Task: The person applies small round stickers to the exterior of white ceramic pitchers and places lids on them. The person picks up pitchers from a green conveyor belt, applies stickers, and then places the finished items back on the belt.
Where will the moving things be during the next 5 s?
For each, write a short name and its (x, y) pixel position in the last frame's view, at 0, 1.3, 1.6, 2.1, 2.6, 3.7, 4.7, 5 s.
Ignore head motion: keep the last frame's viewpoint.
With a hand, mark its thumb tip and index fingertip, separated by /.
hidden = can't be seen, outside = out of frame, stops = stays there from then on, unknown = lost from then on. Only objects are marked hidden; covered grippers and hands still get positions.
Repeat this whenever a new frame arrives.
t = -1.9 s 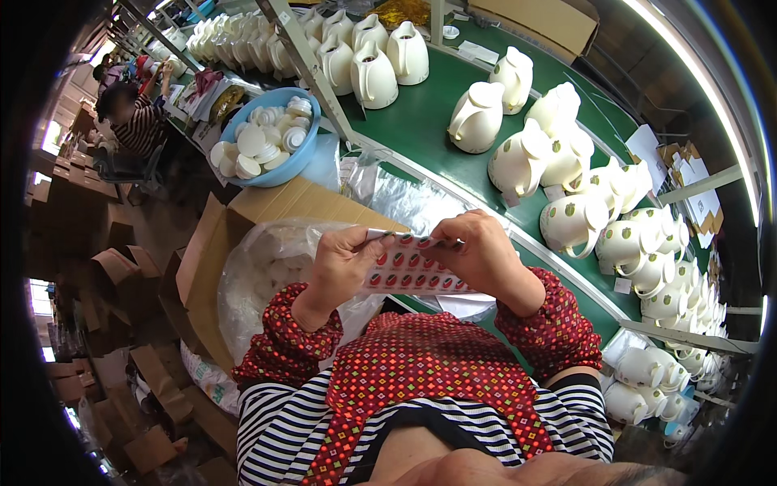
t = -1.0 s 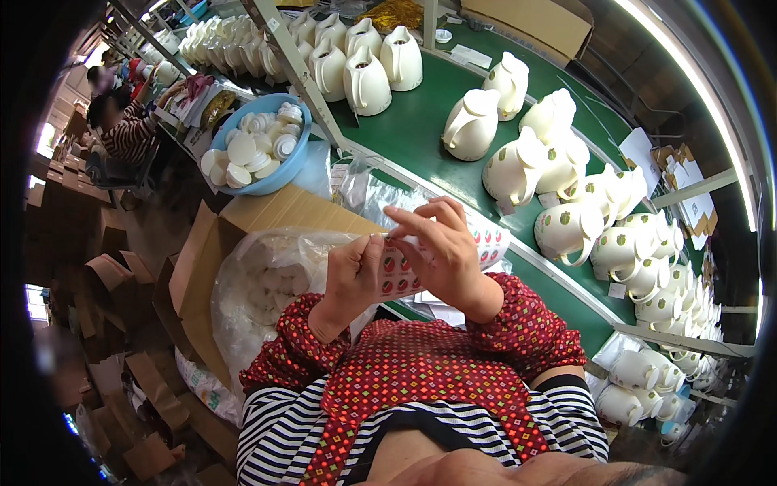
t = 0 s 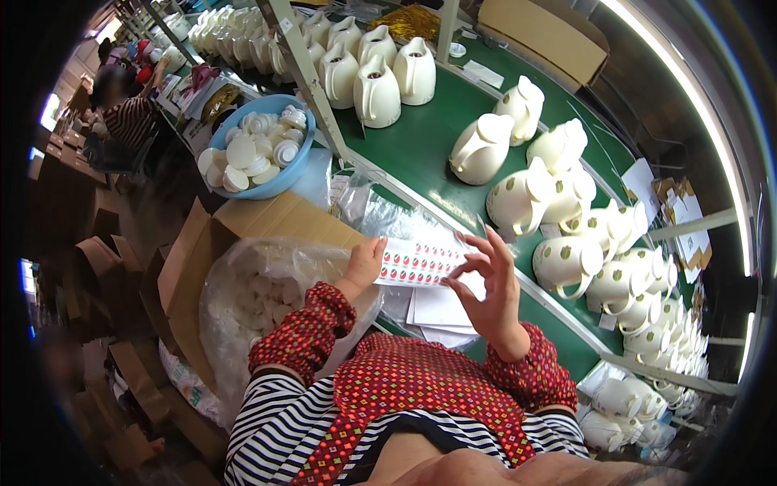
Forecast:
sheet of round red stickers: (421, 264) hidden (402, 251) stops
white pitcher: (376, 94) (429, 270) (415, 326) (409, 341) (428, 312) (461, 108) stops
white pitcher: (414, 72) (414, 72) (414, 72) (414, 72) (414, 72) (414, 72) (420, 318) (409, 345)
small round red sticker: (446, 281) (456, 302) (427, 347) (416, 359) (423, 338) hidden hidden hidden
small round red sticker: hidden hidden hidden hidden hidden hidden (420, 335) (410, 355)
left hand: (384, 241)/(379, 252) (423, 217)/(430, 219) (428, 258)/(430, 261) (427, 270)/(430, 272) (426, 252)/(434, 255) (430, 89)/(406, 86) (420, 248)/(428, 248) (418, 262)/(427, 261)
right hand: (446, 284)/(483, 228) (458, 306)/(483, 235) (432, 350)/(453, 284) (420, 359)/(440, 298) (413, 350)/(459, 277) (476, 287)/(501, 241) (423, 337)/(430, 275) (416, 356)/(413, 305)

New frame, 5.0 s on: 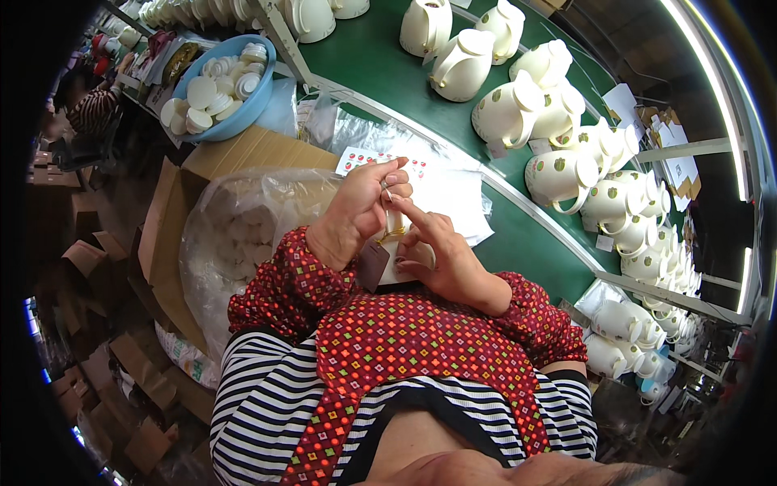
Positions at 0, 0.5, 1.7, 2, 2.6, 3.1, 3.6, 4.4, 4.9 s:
white pitcher: (395, 241) (397, 181) (412, 57) stops
white pitcher: (310, 19) (310, 19) (311, 19) (352, 53) (398, 214) (400, 212) (354, 29) (398, 7) (398, 7)
small round red sticker: (398, 261) (389, 216) hidden hidden hidden hidden hidden hidden hidden
small round red sticker: hidden hidden (448, 175) (443, 166) (409, 236) (405, 240) hidden hidden hidden
left hand: (397, 160)/(407, 159) (386, 128)/(405, 135) (321, 22)/(317, 27) (331, 34)/(340, 37) (402, 144)/(410, 146) (391, 147)/(402, 148) (353, 40)/(363, 57) outside (370, 177)/(376, 149)
right hand: (405, 265)/(395, 200) (405, 263)/(439, 176) (453, 176)/(452, 172) (449, 165)/(451, 161) (409, 245)/(413, 232) (403, 228)/(427, 177) (437, 225)/(454, 181) (429, 179)/(431, 167) (386, 183)/(386, 159)

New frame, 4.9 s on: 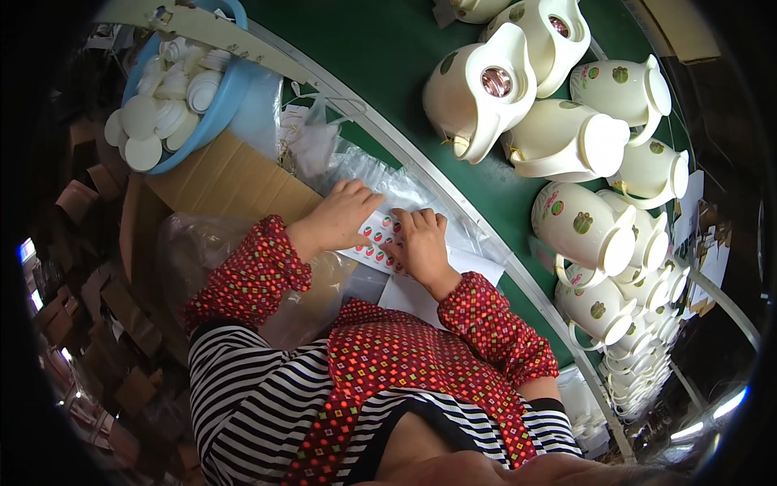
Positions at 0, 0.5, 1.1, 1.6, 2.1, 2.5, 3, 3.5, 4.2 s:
sheet of round red stickers: (379, 241) (369, 303) (360, 403) (369, 416) (393, 273) (386, 237) stops
white pitcher: outside outside outside outside outside outside outside (381, 323) (369, 368)
small round red sticker: hidden hidden hidden hidden (442, 369) (478, 338) (483, 322) (391, 422) (358, 432)
left hand: (368, 238)/(385, 200) (376, 264)/(374, 260) (358, 336)/(354, 336) (352, 340)/(355, 342) (378, 240)/(377, 231) outside outside (379, 264)/(397, 268) (376, 325)/(394, 318)
right hand: (388, 245)/(396, 214) (399, 278)/(397, 268) (401, 354)/(393, 349) (414, 369)/(427, 381) (448, 362)/(510, 353) (482, 340)/(538, 312) (487, 324)/(542, 285) (400, 406)/(423, 406) (366, 417)/(360, 426)

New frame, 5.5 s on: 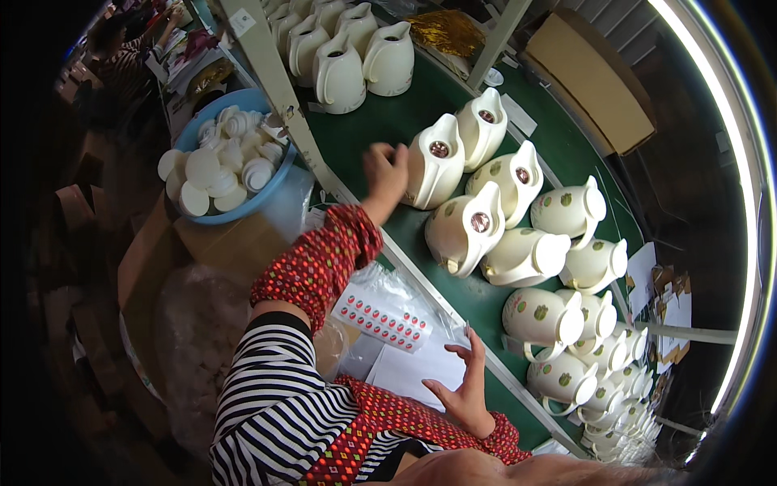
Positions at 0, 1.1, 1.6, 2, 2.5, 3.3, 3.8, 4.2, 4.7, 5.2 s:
white pitcher: (339, 75) (395, 244) (378, 429) (367, 432) (379, 411) (425, 79) (433, 103) stops
white pitcher: (388, 60) (388, 60) (388, 60) (388, 60) (388, 60) (388, 60) (388, 60) (369, 82) (388, 283) (376, 413)
small round red sticker: hidden (435, 401) (382, 456) (368, 456) (370, 432) hidden hidden hidden hidden hidden
small round red sticker: hidden hidden hidden hidden hidden hidden hidden (432, 375) (419, 384) (376, 425)
left hand: (404, 151)/(389, 146) (374, 192)/(394, 189) (400, 363)/(410, 358) (392, 368)/(404, 365) (382, 360)/(398, 355) (428, 69)/(431, 94) (407, 81)/(383, 72) (383, 80)/(374, 86) (370, 207)/(392, 208) (394, 346)/(412, 341)
right hand: (422, 384)/(471, 331) (435, 406)/(480, 359) (387, 457)/(414, 416) (374, 453)/(387, 422) (365, 444)/(423, 394) (440, 399)/(478, 354) (433, 376)/(440, 350) (435, 378)/(435, 374) (426, 390)/(430, 379) (374, 432)/(379, 423)

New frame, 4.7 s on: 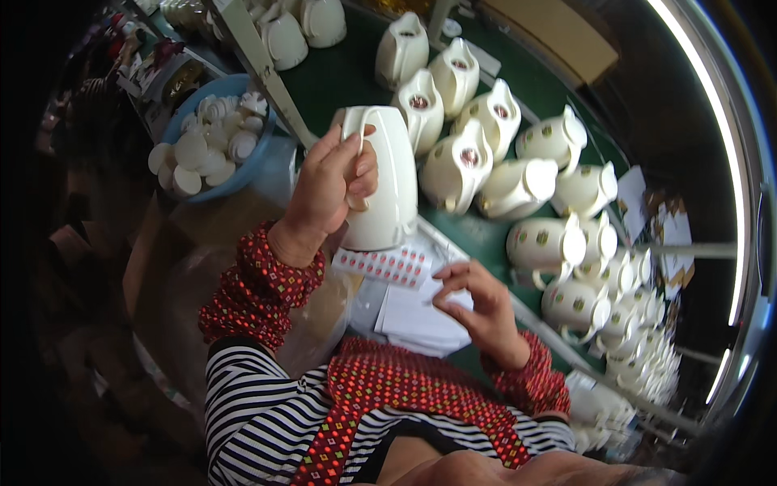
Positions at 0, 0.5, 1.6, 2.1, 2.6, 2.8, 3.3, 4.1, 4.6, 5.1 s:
white pitcher: (378, 177) (389, 311) (390, 262) (358, 85) (375, 97) stops
round white lid: hidden hidden hidden hidden hidden hidden hidden (487, 155) (501, 165) (496, 165)
round white lid: hidden hidden hidden hidden hidden hidden (216, 143) (462, 239) (484, 240) (494, 249)
small round red sticker: (429, 303) (393, 357) (390, 313) hidden hidden hidden hidden hidden hidden hidden
left hand: (355, 134)/(375, 132) (397, 264)/(414, 258) (390, 235)/(408, 228) (356, 94)/(365, 112) (272, 149)/(248, 132) (212, 156)/(178, 141) (216, 152)/(202, 131) (450, 249)/(452, 222) (472, 249)/(474, 221) (484, 258)/(486, 232)
right hand: (437, 309)/(438, 296) (392, 366)/(395, 355) (383, 321)/(429, 258) (411, 319)/(433, 280) (356, 241)/(358, 206) (259, 183)/(245, 147) (245, 149)/(244, 132) (473, 177)/(486, 136) (499, 186)/(488, 147) (503, 185)/(475, 157)

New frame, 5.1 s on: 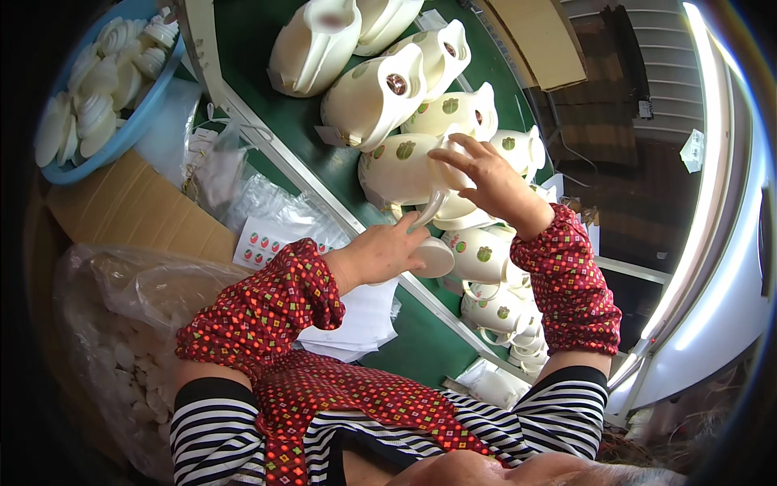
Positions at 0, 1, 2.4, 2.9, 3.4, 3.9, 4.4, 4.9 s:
white pitcher: (410, 173) (410, 174) (435, 175) stops
round white lid: (452, 164) (444, 156) (464, 176) stops
round white lid: (431, 258) (434, 250) (493, 124) (494, 129) (492, 124) (492, 123) (495, 130) (489, 123)
round white lid: hidden (391, 267) (412, 170) (383, 190) (354, 208) (344, 211) (333, 214) (321, 216)
left hand: (419, 267)/(423, 236) (425, 255)/(423, 227) (429, 126)/(428, 129) (393, 145)/(397, 150) (365, 162)/(370, 169) unknown
right hand: (456, 189)/(434, 152) (425, 175)/(462, 158) (474, 133)/(502, 108) (481, 139)/(496, 105) (486, 143)/(496, 108) (487, 147)/(498, 115) (484, 144)/(497, 109) (475, 127)/(498, 124)

